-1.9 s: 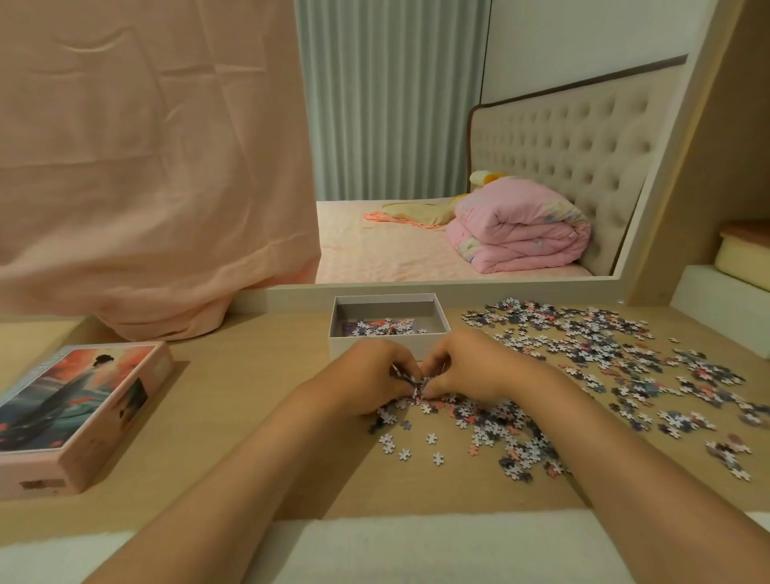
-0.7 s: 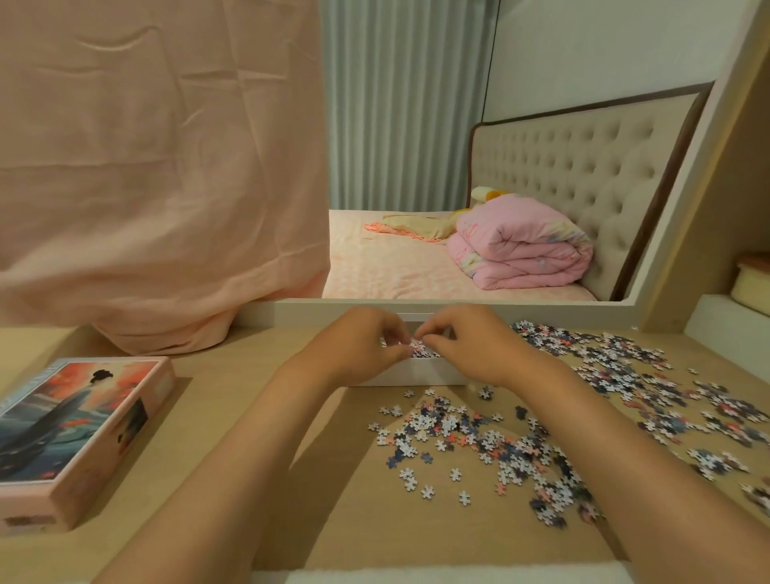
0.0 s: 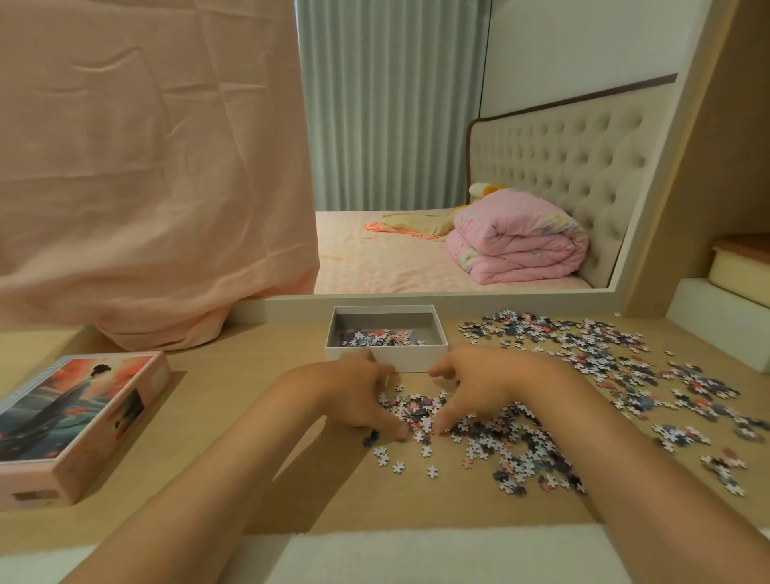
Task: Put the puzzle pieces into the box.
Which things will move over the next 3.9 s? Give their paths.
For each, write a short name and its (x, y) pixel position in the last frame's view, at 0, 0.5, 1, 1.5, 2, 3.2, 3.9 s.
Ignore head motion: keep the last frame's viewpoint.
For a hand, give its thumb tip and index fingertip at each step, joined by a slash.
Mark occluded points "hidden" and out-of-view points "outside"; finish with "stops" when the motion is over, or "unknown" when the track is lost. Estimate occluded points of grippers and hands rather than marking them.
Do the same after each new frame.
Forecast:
handful of puzzle pieces: (417, 411) (407, 400) (392, 336) (381, 337) hidden hidden hidden
handful of puzzle pieces: (517, 449) (517, 449) (517, 449) (517, 449) (517, 449) (522, 433) (452, 417)
left hand: (409, 432)/(397, 372) (405, 413)/(404, 388) (391, 348)/(385, 342) (369, 328)/(377, 324) (441, 336)/(445, 328) (520, 447)/(514, 407) (454, 448)/(449, 382)
right hand: (431, 426)/(424, 372) (404, 418)/(404, 389) (391, 349)/(389, 338) (385, 331)/(386, 332) (449, 371)/(444, 351) (573, 484)/(575, 431) (454, 461)/(463, 385)

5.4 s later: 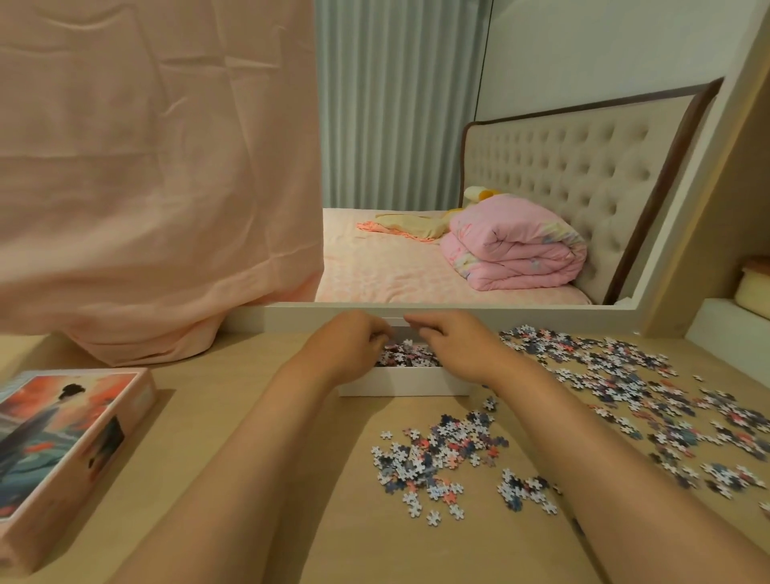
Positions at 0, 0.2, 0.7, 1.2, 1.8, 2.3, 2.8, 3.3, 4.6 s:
handful of puzzle pieces: (433, 455) (433, 455) (433, 455) (433, 455) (432, 455) (447, 456) (441, 456) (434, 435) (398, 352)
left hand: (385, 334)/(399, 337) (400, 371)/(406, 361) (400, 388)/(398, 361) (402, 393)/(403, 341) (444, 523)/(415, 424) (457, 487)/(419, 407) (442, 511)/(405, 421) (429, 446)/(426, 430) (390, 337)/(383, 355)
right hand: (423, 328)/(405, 313) (415, 351)/(398, 329) (406, 356)/(400, 367) (406, 350)/(405, 335) (470, 421)/(457, 408) (468, 422)/(444, 409) (478, 503)/(455, 403) (435, 453)/(424, 424) (405, 343)/(402, 356)

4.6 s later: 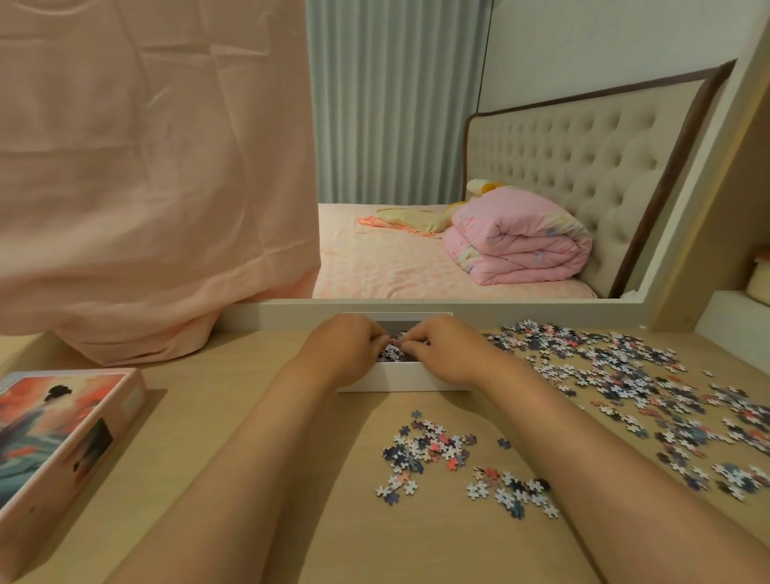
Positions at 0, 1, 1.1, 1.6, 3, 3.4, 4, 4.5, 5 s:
handful of puzzle pieces: (511, 491) (520, 487) (504, 467) (549, 483) (444, 465) (437, 462) (427, 461) (421, 439) (413, 346)
left hand: (386, 334)/(380, 352) (544, 511)/(522, 438) (517, 486)/(506, 442) (594, 516)/(586, 482) (458, 486)/(449, 398) (450, 481)/(441, 408) (418, 507)/(393, 423) (424, 453)/(422, 424) (415, 355)/(411, 352)
right hand: (402, 340)/(399, 353) (553, 508)/(531, 466) (529, 494)/(519, 469) (691, 546)/(671, 521) (478, 468)/(470, 429) (461, 448)/(450, 429) (443, 509)/(444, 405) (425, 450)/(415, 425) (415, 357)/(415, 347)

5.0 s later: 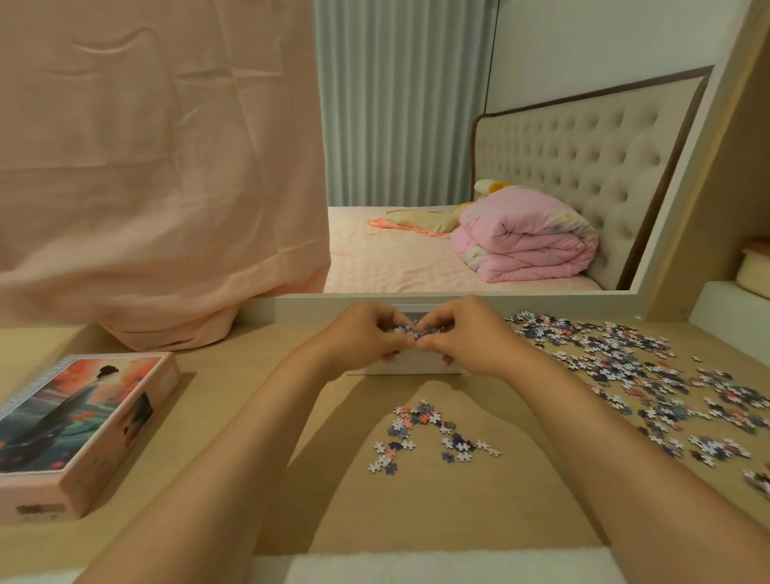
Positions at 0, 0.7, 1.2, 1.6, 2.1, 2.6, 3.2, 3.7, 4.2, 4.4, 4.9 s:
handful of puzzle pieces: (423, 431) (423, 431) (419, 429) (438, 434) (428, 430) (413, 421) (409, 343) (409, 336) hidden hidden hidden
left hand: (415, 339)/(412, 337) (406, 334)/(407, 330) (397, 464)/(397, 397) (427, 437)/(429, 400) (409, 443)/(408, 393) (429, 442)/(418, 407) (410, 356)/(408, 345) (395, 317)/(406, 317) (399, 413)/(413, 400) (405, 435)/(413, 382) (415, 439)/(419, 391)
right hand: (415, 341)/(416, 332) (415, 328)/(405, 331) (447, 411)/(412, 413) (488, 462)/(461, 414) (458, 461)/(441, 388) (420, 433)/(415, 409) (406, 362)/(413, 350) (420, 321)/(410, 318) (429, 409)/(419, 418) (438, 405)/(421, 385) (428, 432)/(419, 404)

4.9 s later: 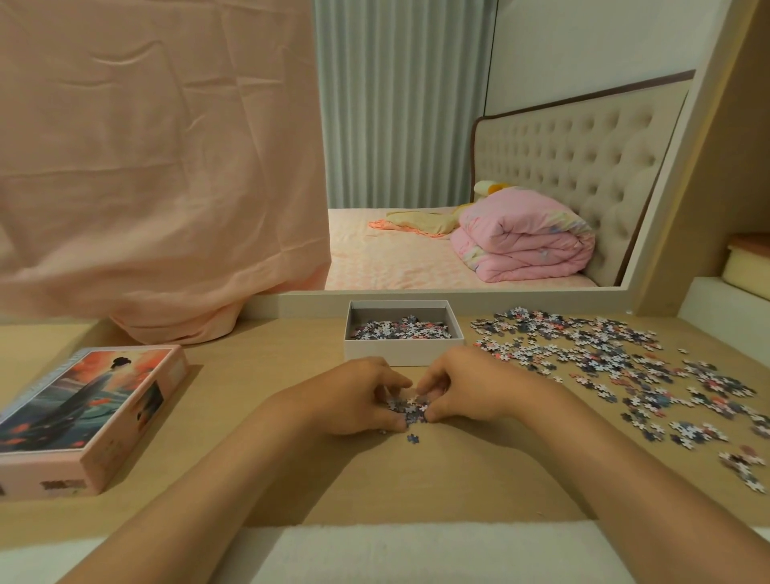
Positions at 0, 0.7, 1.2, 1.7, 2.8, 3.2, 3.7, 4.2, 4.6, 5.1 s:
small bunch of puzzle pieces: (410, 408) (401, 405) (395, 348) (402, 330) hidden hidden hidden hidden hidden hidden
small bunch of puzzle pieces: hidden hidden (399, 408) (399, 408) (392, 406) (389, 407) (393, 374) (398, 329) hidden hidden
left hand: (409, 422)/(414, 379) (405, 420)/(407, 398) (403, 361)/(401, 351) (389, 319)/(397, 319) (387, 414)/(394, 391) (390, 412)/(391, 396) (393, 382)/(393, 374) (388, 318)/(395, 319) (407, 409)/(406, 396) (413, 409)/(419, 396)
right hand: (422, 416)/(414, 391) (407, 415)/(404, 410) (404, 362)/(404, 354) (415, 315)/(402, 316) (392, 418)/(392, 389) (390, 413)/(392, 404) (401, 387)/(403, 376) (398, 315)/(404, 331) (414, 407)/(409, 394) (430, 404)/(427, 395)

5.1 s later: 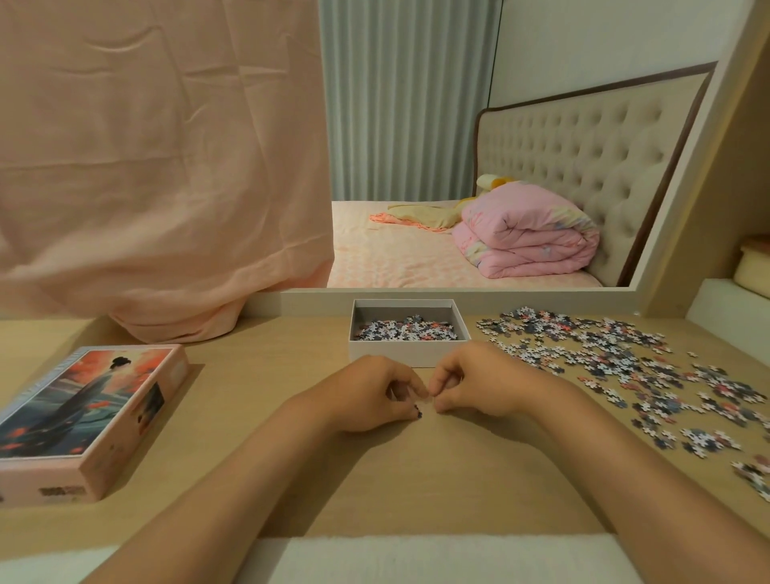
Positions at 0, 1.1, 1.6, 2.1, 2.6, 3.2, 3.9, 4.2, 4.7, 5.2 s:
pile of loose puzzle pieces: (596, 377) (596, 377) (592, 365) (661, 408) (634, 403) (590, 390) (492, 412) (447, 423) (444, 419) (417, 440)
left hand: (420, 413)/(426, 400) (478, 301)/(479, 289) (560, 377)/(539, 346) (646, 429)/(610, 368) (609, 412)/(588, 355) (668, 437)/(645, 389) (500, 425)/(501, 410) (450, 412)/(446, 375) (458, 428)/(449, 372) (410, 374)/(409, 353)
right hand: (437, 409)/(434, 399) (500, 313)/(490, 315) (568, 378)/(565, 348) (649, 396)/(645, 367) (591, 387)/(569, 377) (669, 397)/(668, 372) (487, 407)/(480, 381) (491, 364)/(477, 340) (474, 388)/(471, 358) (425, 378)/(420, 366)

